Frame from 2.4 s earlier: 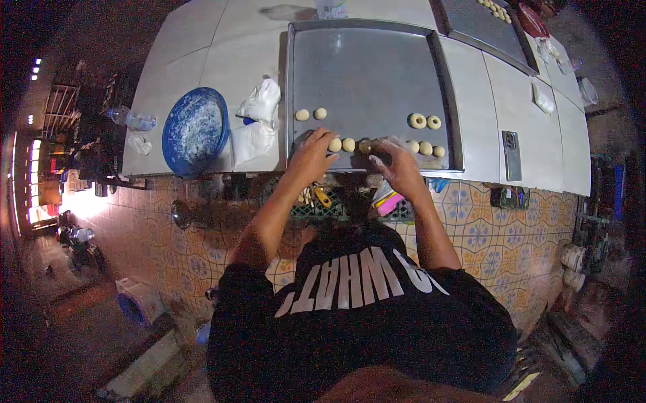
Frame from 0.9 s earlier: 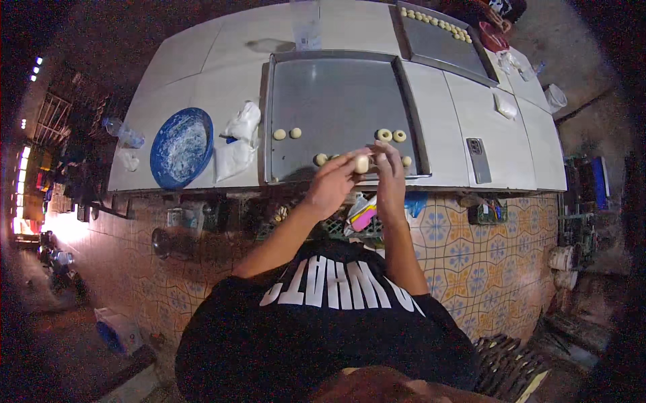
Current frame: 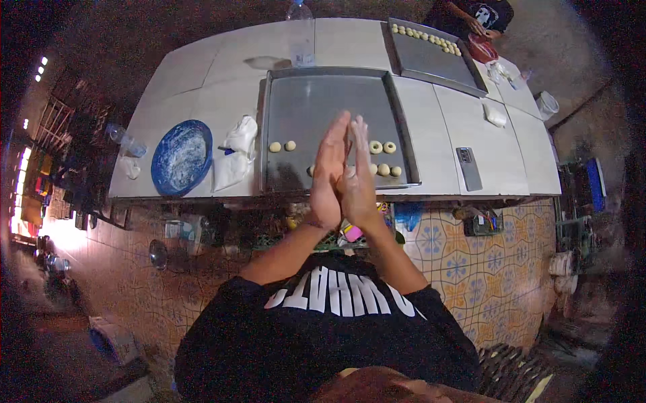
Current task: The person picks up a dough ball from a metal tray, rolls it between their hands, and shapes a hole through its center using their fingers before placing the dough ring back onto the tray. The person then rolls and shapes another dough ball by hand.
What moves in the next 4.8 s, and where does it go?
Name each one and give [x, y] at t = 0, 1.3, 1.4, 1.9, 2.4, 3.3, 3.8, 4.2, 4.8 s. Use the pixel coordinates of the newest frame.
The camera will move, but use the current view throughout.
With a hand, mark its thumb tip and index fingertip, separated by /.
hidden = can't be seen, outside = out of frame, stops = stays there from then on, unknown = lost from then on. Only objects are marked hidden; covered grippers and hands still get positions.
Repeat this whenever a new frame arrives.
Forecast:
left hand: [324, 165]/[341, 120] [337, 142]/[351, 106] [315, 126]/[328, 96] [320, 140]/[338, 109] [333, 161]/[340, 127] [307, 160]/[341, 144] [289, 149]/[325, 135] [283, 145]/[320, 132] [296, 144]/[335, 137]
right hand: [344, 167]/[352, 125] [359, 143]/[369, 108] [333, 177]/[342, 133] [342, 192]/[339, 139] [319, 188]/[324, 134] [293, 207]/[290, 169] [334, 205]/[333, 180] [322, 208]/[320, 186] [321, 207]/[320, 187]

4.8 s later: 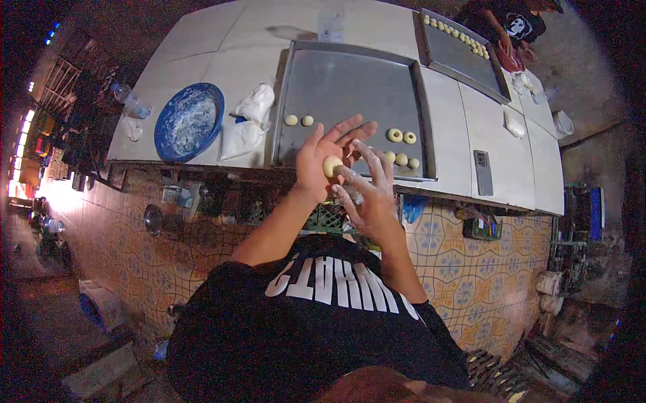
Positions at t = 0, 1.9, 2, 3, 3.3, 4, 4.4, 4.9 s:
small pale dough ball: [332, 166] [334, 171] [333, 171] [336, 175] [331, 162] [330, 165] [336, 159] [346, 165]
left hand: [318, 121]/[360, 119] [321, 128]/[356, 129] [323, 129]/[357, 132] [315, 126]/[353, 122] [310, 125]/[348, 121] [316, 127]/[355, 128] [323, 126]/[366, 130] [333, 127]/[372, 132]
right hand: [336, 191]/[338, 170] [347, 183]/[345, 172] [346, 182]/[344, 172] [335, 195]/[342, 174] [330, 196]/[340, 173] [332, 200]/[342, 176] [335, 201]/[346, 176] [345, 205]/[359, 178]

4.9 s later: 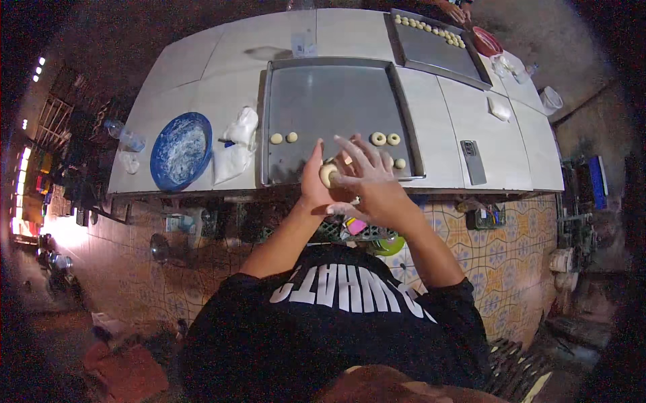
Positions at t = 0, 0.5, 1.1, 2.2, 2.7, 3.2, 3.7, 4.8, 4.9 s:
small pale dough ball: [329, 175] [324, 182] [321, 179] [322, 182] [319, 176] [303, 173] [279, 201] [286, 205] [284, 186]
left hand: [313, 141]/[350, 140] [303, 139]/[343, 137] [289, 142]/[331, 136] [295, 141]/[335, 137] [296, 142]/[337, 140] [282, 144]/[322, 137] [247, 162]/[285, 144] [257, 166]/[293, 153] [259, 161]/[295, 149]
right hand: [331, 213]/[343, 186] [326, 213]/[336, 186] [316, 210]/[327, 185] [316, 207]/[324, 183] [313, 207]/[321, 185] [308, 203]/[313, 184] [290, 220]/[284, 193] [283, 222]/[289, 203] [284, 218]/[291, 199]

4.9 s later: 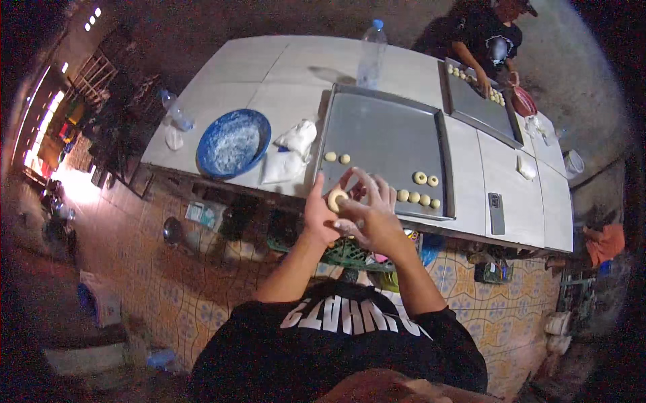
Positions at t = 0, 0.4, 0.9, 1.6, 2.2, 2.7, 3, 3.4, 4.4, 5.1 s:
small pale dough ball: [337, 200] [350, 198] [356, 199] [346, 199] [338, 202] [348, 200] [350, 202] [342, 195] [352, 186] [351, 192]
left hand: [318, 173]/[352, 170] [325, 151]/[363, 149] [337, 158]/[374, 161] [324, 167]/[361, 166] [320, 167]/[354, 163] [329, 163]/[363, 164] [334, 166]/[364, 169] [328, 161]/[358, 160] [336, 153]/[369, 155] [329, 153]/[361, 153]
right hand: [335, 229]/[343, 213] [350, 209]/[353, 192] [349, 216]/[359, 202] [337, 226]/[347, 209] [349, 215]/[351, 200] [351, 216]/[354, 187] [352, 203]/[356, 189] [349, 202]/[352, 185] [356, 198]/[359, 186] [349, 201]/[355, 189]

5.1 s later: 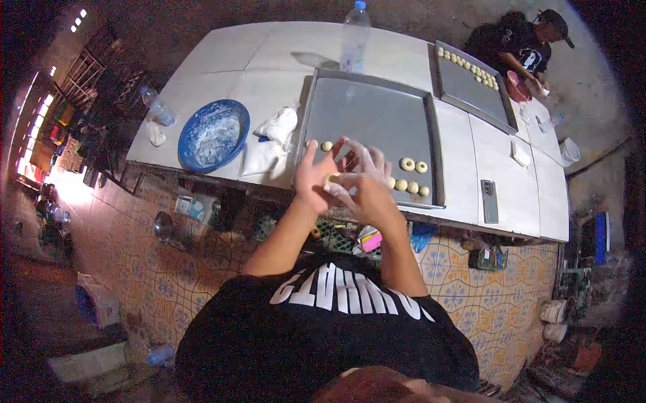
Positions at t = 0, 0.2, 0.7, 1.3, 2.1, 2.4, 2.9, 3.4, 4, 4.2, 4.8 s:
small pale dough ball: [332, 181] [332, 184] [335, 186] [330, 185] [332, 181] [323, 176] [334, 181] [338, 164] [333, 167] [336, 167] [332, 178]
left hand: [309, 141]/[343, 140] [318, 141]/[351, 140] [313, 142]/[349, 143] [317, 139]/[354, 143] [310, 140]/[347, 139] [304, 138]/[344, 133] [307, 135]/[349, 129] [302, 132]/[342, 121] stops

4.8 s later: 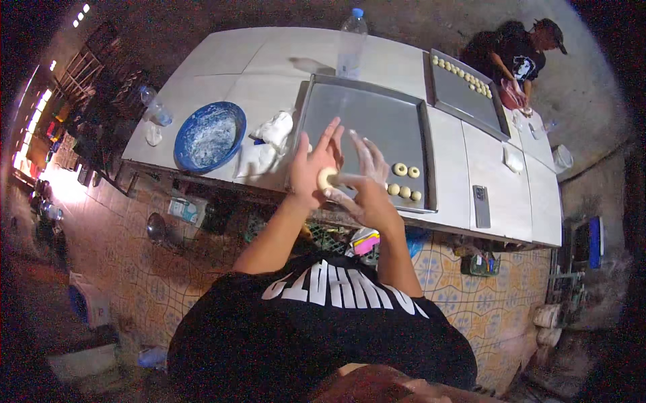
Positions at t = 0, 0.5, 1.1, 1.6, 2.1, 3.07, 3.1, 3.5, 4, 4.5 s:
small pale dough ball: [327, 179] [334, 164] [334, 179] [331, 163] [328, 184] [329, 166] [326, 176] stops

